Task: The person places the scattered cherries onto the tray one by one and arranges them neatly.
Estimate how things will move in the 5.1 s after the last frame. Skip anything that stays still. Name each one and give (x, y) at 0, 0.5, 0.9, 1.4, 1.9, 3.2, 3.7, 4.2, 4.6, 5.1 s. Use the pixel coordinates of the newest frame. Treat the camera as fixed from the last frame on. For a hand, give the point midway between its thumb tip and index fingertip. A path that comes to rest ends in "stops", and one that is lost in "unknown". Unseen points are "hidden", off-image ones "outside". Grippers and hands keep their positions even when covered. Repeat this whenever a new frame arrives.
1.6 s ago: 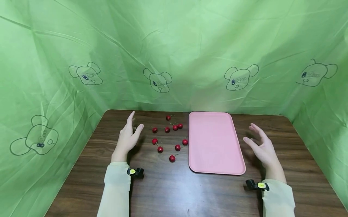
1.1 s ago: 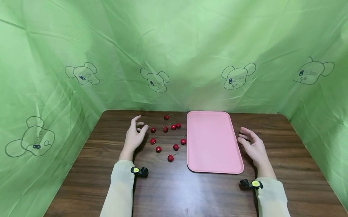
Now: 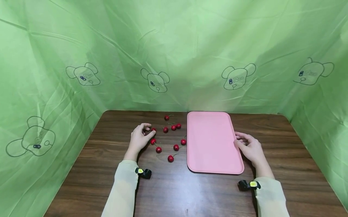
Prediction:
red cherry: (154, 130) (153, 130) (153, 129) (151, 128) (154, 125) (202, 117) (217, 124) (224, 127) (227, 129) (229, 129)
left hand: (151, 129) (152, 130) (152, 130) (149, 129) (152, 125) (201, 117) (217, 125) (225, 128) (228, 129) (230, 130)

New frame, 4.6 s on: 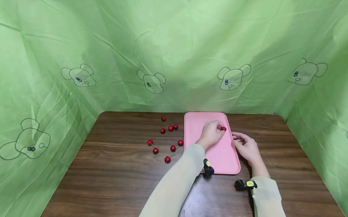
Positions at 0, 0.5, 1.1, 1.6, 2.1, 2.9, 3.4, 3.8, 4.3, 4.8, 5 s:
left hand: (224, 130) (226, 131) (227, 129) (226, 129) (221, 124) (191, 117) (162, 120) (158, 122) (160, 127) (162, 130) (163, 131)

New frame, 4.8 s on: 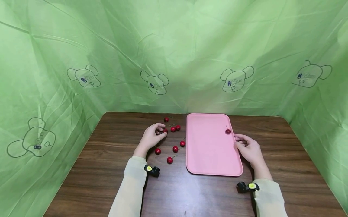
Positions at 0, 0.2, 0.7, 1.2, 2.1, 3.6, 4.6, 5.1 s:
red cherry: (165, 131) (165, 131) (166, 131) (165, 131) (164, 130) (173, 121) (204, 120) (213, 122)
left hand: (164, 131) (165, 132) (166, 133) (165, 134) (164, 132) (174, 121) (204, 120) (214, 123)

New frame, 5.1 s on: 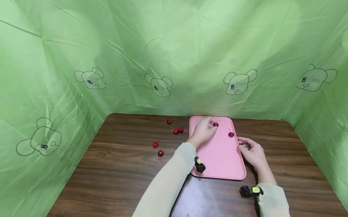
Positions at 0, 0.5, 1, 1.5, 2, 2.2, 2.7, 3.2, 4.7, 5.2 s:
red cherry: (216, 125) (219, 130) (221, 132) stops
left hand: (216, 126) (220, 131) (223, 133) (223, 133) (222, 131) (222, 129) (217, 126) (200, 122) (153, 137) (155, 145)

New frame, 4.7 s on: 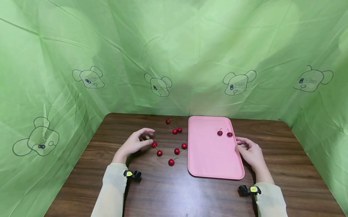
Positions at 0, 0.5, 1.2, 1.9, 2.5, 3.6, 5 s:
red cherry: (154, 145) (154, 145) (155, 144) (155, 145) (155, 145) (154, 143) (178, 124)
left hand: (152, 137) (154, 144) (154, 146) (155, 147) (154, 147) (152, 143) (178, 123)

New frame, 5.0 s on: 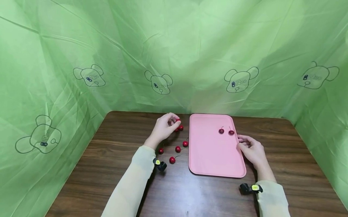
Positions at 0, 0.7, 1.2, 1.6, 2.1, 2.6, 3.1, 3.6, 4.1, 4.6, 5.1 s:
red cherry: (178, 122) (202, 122) (209, 126) (211, 129) stops
left hand: (179, 121) (202, 122) (208, 126) (211, 129) (212, 130) (213, 130) (212, 131) (208, 124) (192, 122) (173, 130) (162, 135)

